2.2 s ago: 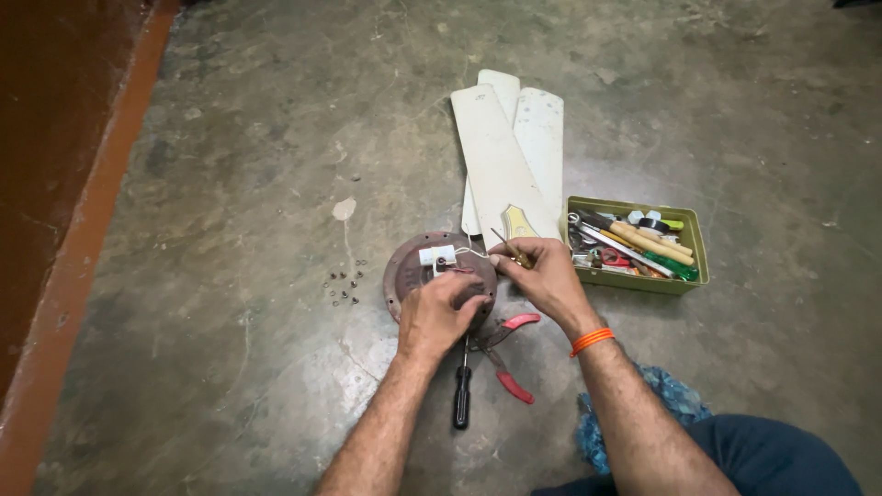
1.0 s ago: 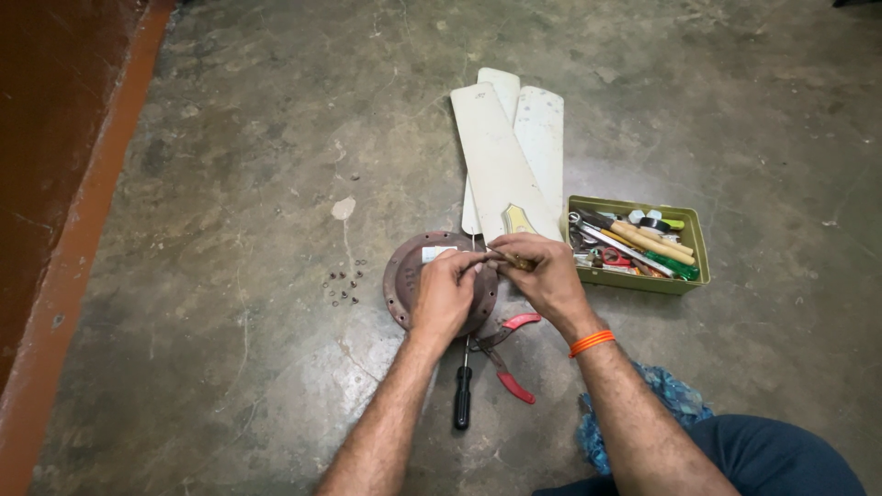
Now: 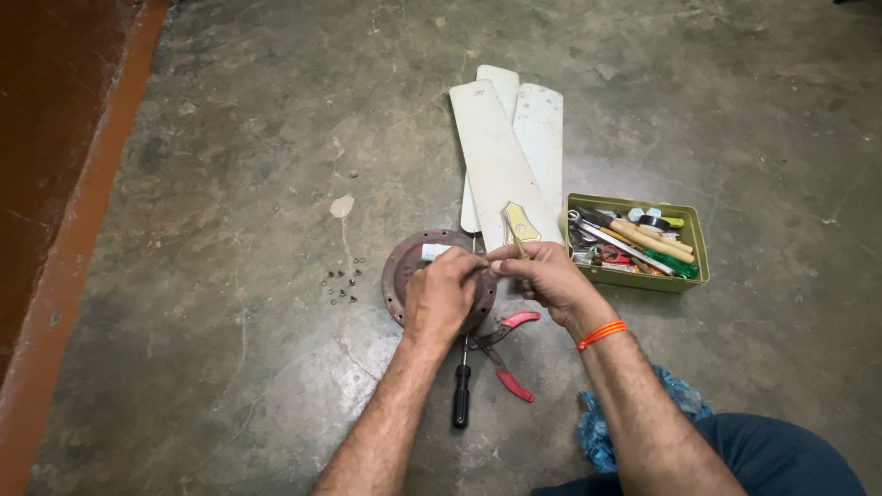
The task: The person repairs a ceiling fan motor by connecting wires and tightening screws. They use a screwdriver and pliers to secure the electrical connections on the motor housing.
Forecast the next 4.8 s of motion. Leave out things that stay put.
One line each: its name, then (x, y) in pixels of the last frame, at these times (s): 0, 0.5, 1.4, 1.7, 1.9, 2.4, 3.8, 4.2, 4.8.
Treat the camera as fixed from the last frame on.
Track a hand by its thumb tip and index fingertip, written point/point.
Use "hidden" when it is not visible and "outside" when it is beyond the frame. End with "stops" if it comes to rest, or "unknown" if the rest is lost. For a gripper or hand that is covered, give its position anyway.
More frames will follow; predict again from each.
small yellowish tester screwdriver: (520, 248) (512, 263) (510, 266) (502, 270) (504, 266) (510, 260) (500, 252) stops
left hand: (478, 273)/(483, 259) (477, 271)/(478, 260) (479, 272)/(479, 262) (478, 271)/(478, 261) (479, 271)/(481, 262) (445, 264)/(441, 256) (448, 266)/(455, 247) stops
right hand: (497, 267)/(486, 258) (493, 273)/(488, 256) (490, 277)/(491, 258) (493, 276)/(499, 274) (491, 268)/(510, 279) (495, 263)/(505, 281) (471, 259)/(463, 250) (468, 264)/(460, 257) (465, 265)/(462, 260)

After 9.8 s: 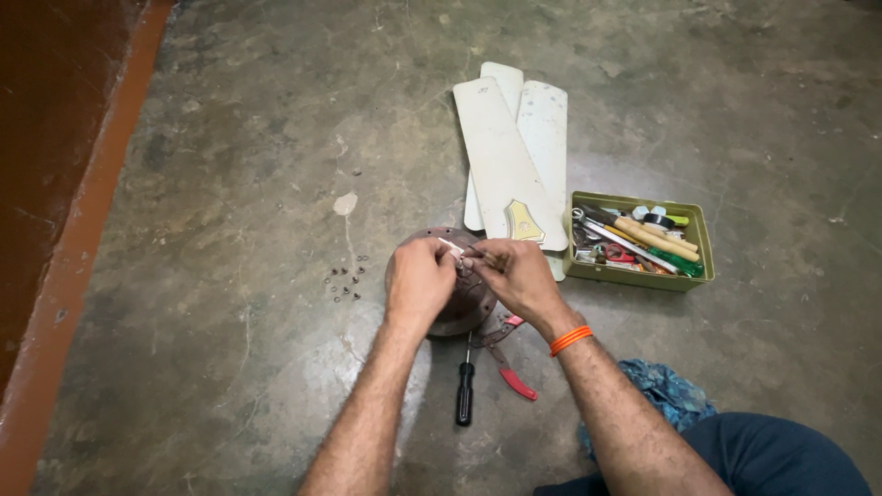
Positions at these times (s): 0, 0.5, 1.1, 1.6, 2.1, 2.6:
small yellowish tester screwdriver: (491, 258) (491, 256) (492, 254) (528, 237) (517, 257) (518, 255)
left hand: (454, 250)/(449, 252) (444, 257)/(457, 248) (459, 257)/(459, 248) (428, 263)/(445, 234) (445, 262)/(449, 246) (441, 252)/(437, 240)
right hand: (468, 263)/(468, 252) (470, 260)/(469, 252) (470, 263)/(469, 253) (503, 245)/(495, 234) (485, 292)/(483, 276) (480, 267)/(478, 253)

